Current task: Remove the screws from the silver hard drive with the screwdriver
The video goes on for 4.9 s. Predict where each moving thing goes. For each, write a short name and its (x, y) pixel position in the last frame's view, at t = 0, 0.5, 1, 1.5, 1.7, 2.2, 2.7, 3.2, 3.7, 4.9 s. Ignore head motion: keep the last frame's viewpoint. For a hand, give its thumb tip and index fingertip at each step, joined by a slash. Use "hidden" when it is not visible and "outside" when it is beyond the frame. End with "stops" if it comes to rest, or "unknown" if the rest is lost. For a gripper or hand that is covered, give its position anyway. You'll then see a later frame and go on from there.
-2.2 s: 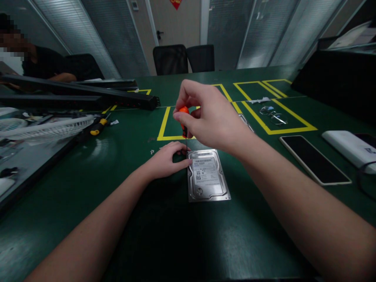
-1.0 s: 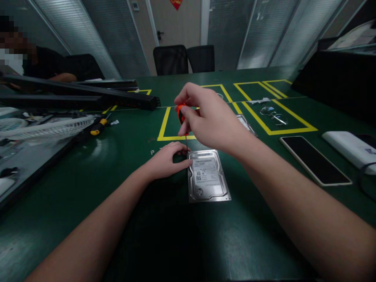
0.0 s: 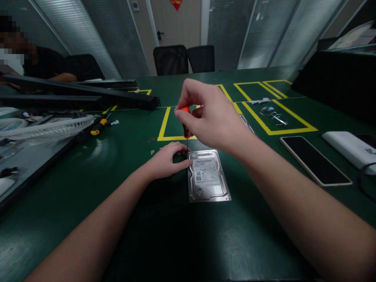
right hand: (179, 111)/(182, 113) (177, 114)/(184, 115) (182, 109)/(177, 113) (178, 112)/(182, 114) (175, 114)/(179, 116) (181, 107)/(172, 112) (177, 115)/(178, 117) (173, 107)/(172, 118) stops

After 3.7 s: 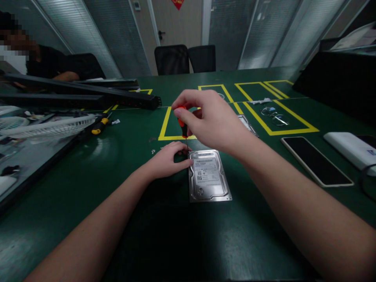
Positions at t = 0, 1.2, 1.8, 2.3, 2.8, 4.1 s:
right hand: (177, 109)/(173, 115) (177, 105)/(174, 117) (176, 108)/(177, 117) (176, 113)/(183, 118) (175, 113)/(181, 115) (177, 110)/(179, 115)

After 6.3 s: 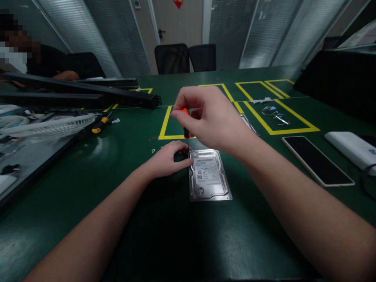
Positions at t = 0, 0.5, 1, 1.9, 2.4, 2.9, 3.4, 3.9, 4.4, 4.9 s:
right hand: (174, 112)/(177, 120) (184, 102)/(174, 112) (181, 104)/(178, 113) (178, 109)/(185, 116) (175, 109)/(179, 116) (186, 100)/(178, 111) (174, 108)/(183, 116) (176, 112)/(180, 114) (182, 99)/(178, 112) (179, 107)/(185, 114)

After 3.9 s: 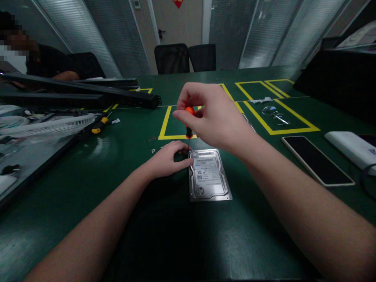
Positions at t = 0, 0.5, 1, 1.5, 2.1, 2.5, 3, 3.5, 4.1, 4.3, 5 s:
right hand: (176, 112)/(180, 114) (182, 99)/(178, 112) (179, 106)/(185, 114) (179, 108)/(181, 113) (180, 101)/(178, 111) (179, 104)/(183, 113) (175, 106)/(181, 115) (185, 101)/(178, 110) (184, 103)/(177, 109) (183, 103)/(180, 111) (180, 106)/(183, 112)

